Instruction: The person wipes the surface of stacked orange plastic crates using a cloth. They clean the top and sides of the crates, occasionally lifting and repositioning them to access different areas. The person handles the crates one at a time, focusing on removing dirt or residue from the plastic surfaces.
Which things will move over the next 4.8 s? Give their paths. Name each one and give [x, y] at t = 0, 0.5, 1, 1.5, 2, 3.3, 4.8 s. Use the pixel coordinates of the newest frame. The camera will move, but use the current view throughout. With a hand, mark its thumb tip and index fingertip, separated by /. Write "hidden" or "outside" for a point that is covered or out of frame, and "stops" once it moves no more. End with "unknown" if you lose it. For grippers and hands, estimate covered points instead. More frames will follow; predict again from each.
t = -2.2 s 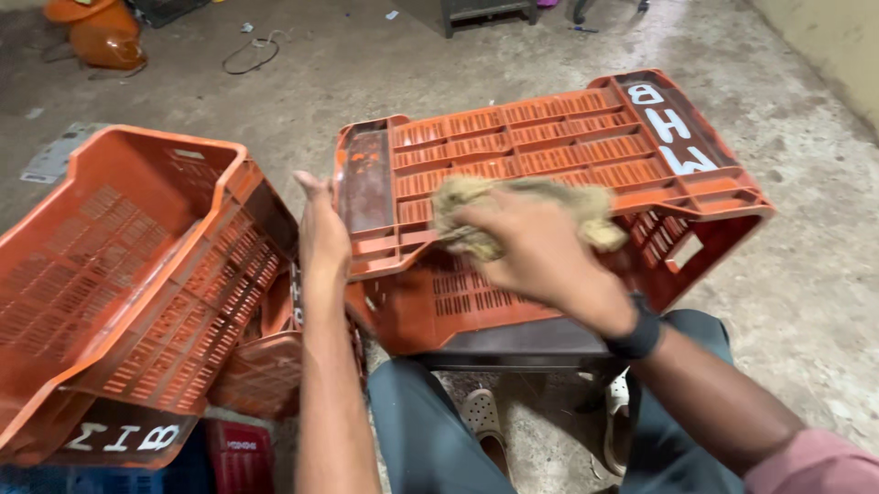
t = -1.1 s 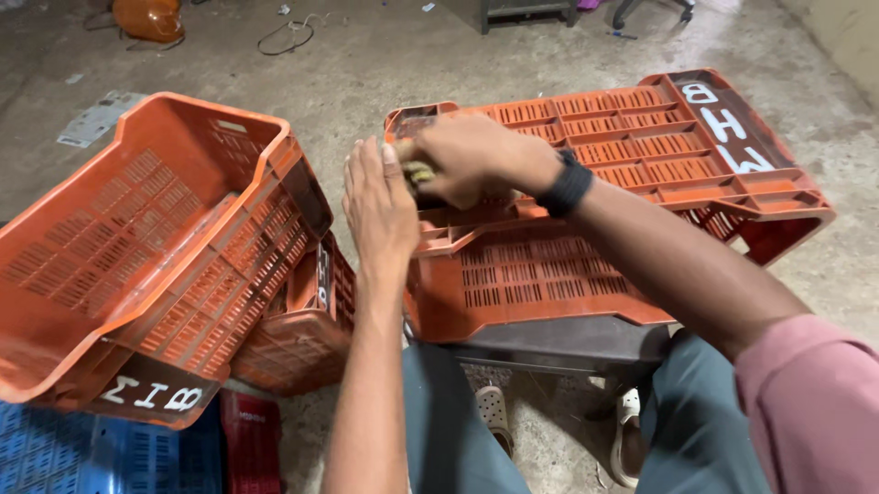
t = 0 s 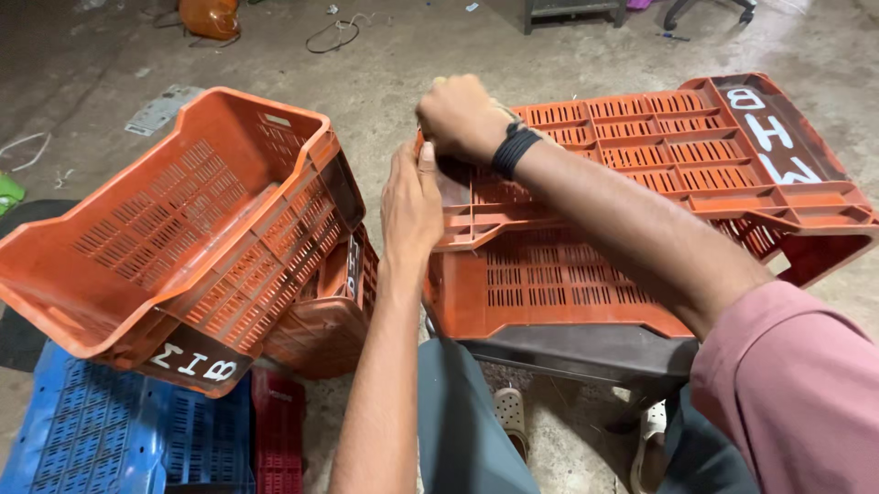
orange plastic crate marked MHB: [639, 199] [627, 203] [614, 204] [623, 201] [620, 201] [629, 199] [604, 205]
beige cleaning cloth: [474, 126] [479, 174] [632, 123] [506, 165] [678, 135] [480, 181] [729, 160]
left hand: [423, 148]/[413, 144] [426, 153]/[423, 147] [466, 177]/[468, 159] [441, 154]/[440, 145] [450, 149]/[442, 140] [395, 155]/[443, 141] [509, 121]/[519, 111]
right hand: [428, 129]/[436, 120] [505, 208]/[484, 183] [646, 145]/[660, 112] [488, 204]/[483, 163] [691, 155]/[707, 126] [462, 235]/[462, 198] [715, 180]/[740, 136]

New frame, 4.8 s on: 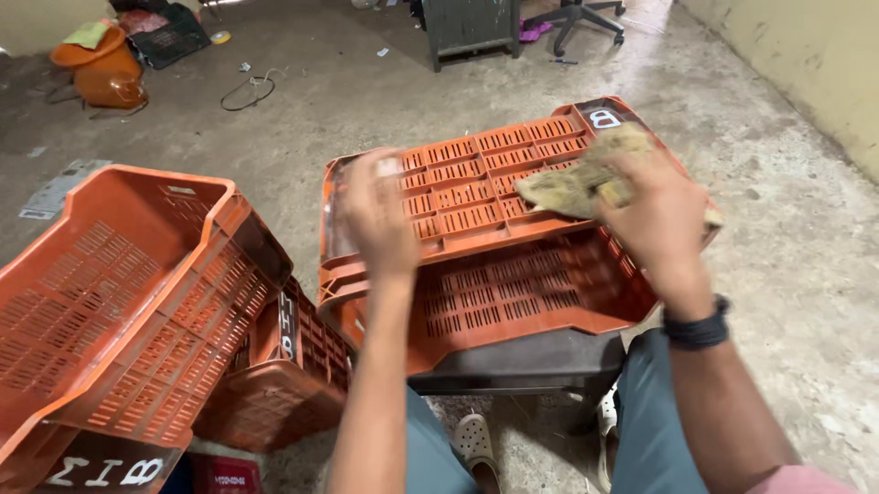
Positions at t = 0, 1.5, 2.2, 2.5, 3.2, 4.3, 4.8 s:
beige cleaning cloth: [597, 178] [612, 138] [711, 196] [705, 186] [574, 195] [490, 222] [511, 191]
left hand: [392, 170]/[402, 159] [504, 205]/[482, 157] [507, 200]/[481, 157] [509, 201]/[484, 157] [488, 168]/[486, 159] [443, 140]/[426, 124] [429, 139]/[428, 127]
right hand: [591, 197]/[601, 157] [622, 107]/[622, 80] [758, 207]/[773, 197] [742, 190]/[761, 169] [593, 212]/[599, 174] [450, 162]/[442, 136] [521, 221]/[518, 184]

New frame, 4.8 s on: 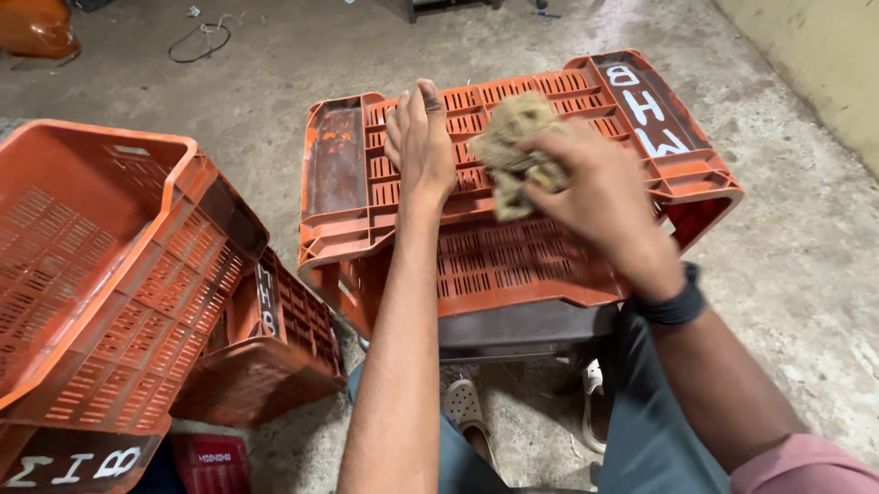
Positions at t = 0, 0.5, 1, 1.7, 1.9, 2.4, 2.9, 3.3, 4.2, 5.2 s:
orange plastic crate marked MHB: [508, 185] [511, 183] [489, 190] [502, 195] [515, 182] [504, 194] [485, 152] [489, 172] [508, 225] [499, 212]
beige cleaning cloth: [519, 151] [491, 128] [624, 161] [651, 302] [765, 293] [723, 152] [732, 145] [741, 140] hidden [621, 147]
left hand: [428, 92]/[422, 81] [435, 95]/[427, 85] [432, 95]/[429, 91] [433, 89]/[436, 75] [379, 237]/[377, 188] [273, 192]/[312, 213] [259, 119]/[302, 121] [205, 190]/[260, 171] [274, 288]/[291, 271] [532, 205]/[508, 160]
right hand: [529, 184]/[527, 144] [470, 160]/[465, 135] [646, 167]/[655, 130] [667, 307]/[686, 278] [789, 282]/[827, 275] [743, 123]/[715, 131] [777, 115]/[719, 111] [755, 116]/[693, 115] [704, 239]/[693, 227] [643, 176]/[632, 143]

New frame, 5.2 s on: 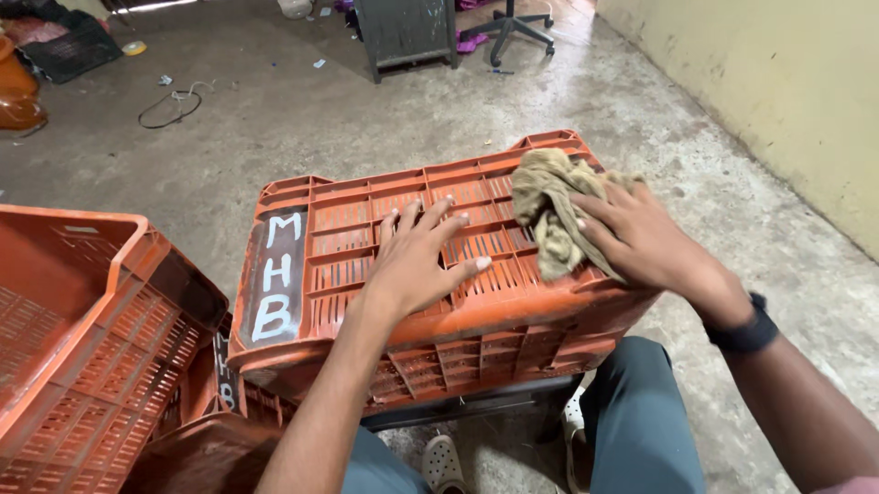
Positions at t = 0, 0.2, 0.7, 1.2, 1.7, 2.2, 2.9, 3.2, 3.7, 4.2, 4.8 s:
orange plastic crate marked MHB: [453, 274] [446, 280] [432, 281] [450, 279] [454, 272] [450, 275] [451, 277] [449, 276] [440, 276] stops
beige cleaning cloth: [563, 206] [542, 181] [588, 249] [538, 177] [515, 227] [450, 178] [467, 192] [459, 185] [493, 240] [481, 163] [532, 215]
left hand: [483, 268]/[459, 222] [484, 267]/[460, 225] [487, 267]/[462, 219] [486, 250]/[459, 217] [456, 229]/[437, 198] [431, 196]/[413, 187] [448, 207]/[421, 180] [446, 203]/[407, 175] [429, 196]/[401, 178] [436, 218]/[435, 198] [433, 218]/[428, 194]
right hand: [586, 233]/[573, 201] [563, 195]/[553, 164] [598, 286]/[598, 251] [534, 197]/[535, 157] [503, 268]/[497, 238] [443, 195]/[443, 173] [468, 210]/[469, 184] [450, 211]/[450, 177] [496, 276]/[488, 250] [492, 156]/[499, 139] [527, 255]/[534, 230]

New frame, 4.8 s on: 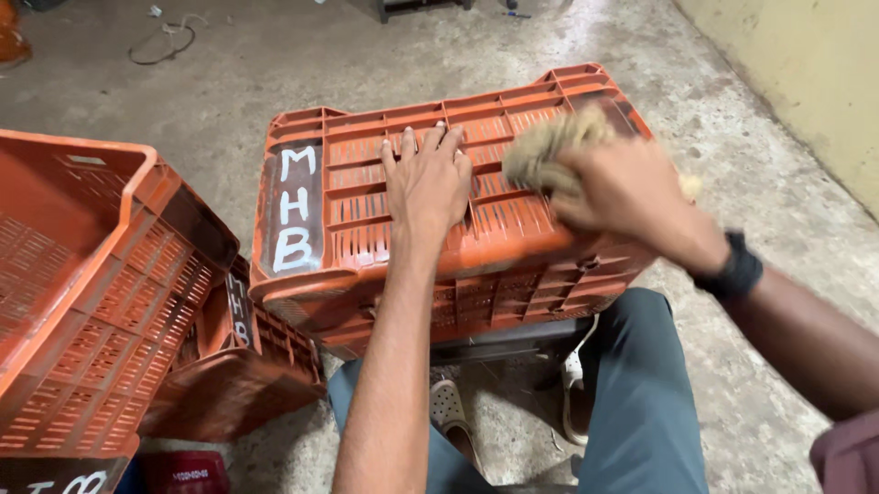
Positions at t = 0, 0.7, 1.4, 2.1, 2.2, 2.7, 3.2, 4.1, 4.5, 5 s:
orange plastic crate marked MHB: [460, 217] [463, 217] [463, 214] [475, 216] [474, 216] [471, 219] [472, 213] [479, 221] [488, 217] [481, 220]
beige cleaning cloth: [563, 151] [475, 112] [518, 211] [464, 136] [467, 157] [486, 191] [420, 107] [418, 188] [338, 116] [400, 186]
left hand: [458, 154]/[452, 131] [458, 130]/[429, 117] [410, 82]/[377, 77] [373, 150]/[370, 108] [372, 148]/[366, 108] [377, 146]/[365, 109] [370, 149]/[352, 110] [322, 135]/[326, 122] [309, 140]/[311, 126] [294, 147]/[319, 129]
right hand: [555, 193]/[563, 167] [457, 102]/[467, 91] [479, 255]/[476, 213] [414, 157]/[420, 146] [429, 195]/[434, 184] [444, 228]/[435, 197] [384, 89]/[379, 75] [383, 224]/[375, 196] [337, 92]/[337, 82] [378, 228]/[376, 218]

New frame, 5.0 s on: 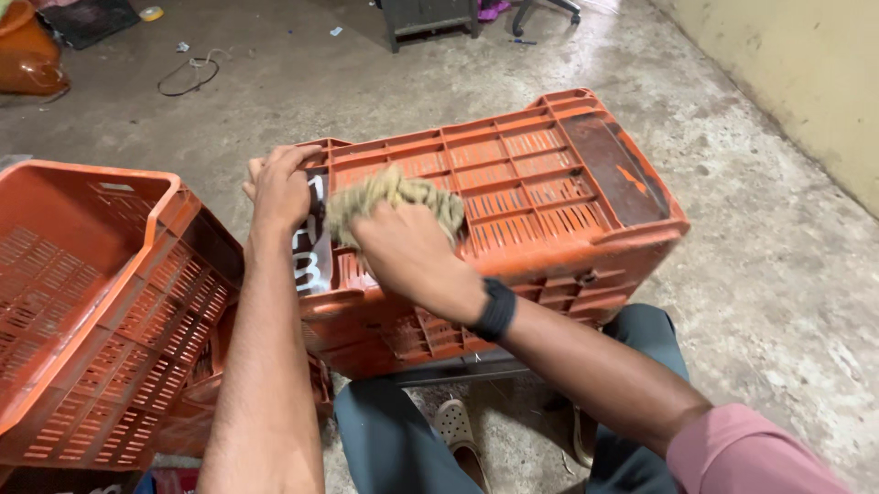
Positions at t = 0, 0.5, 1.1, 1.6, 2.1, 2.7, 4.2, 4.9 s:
beige cleaning cloth: [391, 206] [506, 204] [568, 136] [664, 217] [615, 158] [641, 209] [427, 234] [339, 183]
left hand: [296, 172]/[320, 154] [301, 179]/[318, 154] [309, 179]/[314, 155] [300, 185]/[315, 154] [294, 184]/[308, 153] [296, 186]/[310, 153] [308, 192]/[319, 152] [226, 136]/[272, 133]
right hand: [371, 246]/[369, 237] [509, 263]/[508, 217] [576, 126]/[576, 100] [670, 201]/[659, 178] [593, 128]/[611, 124] [643, 204]/[641, 181] [393, 269]/[394, 238] [290, 210]/[285, 202]

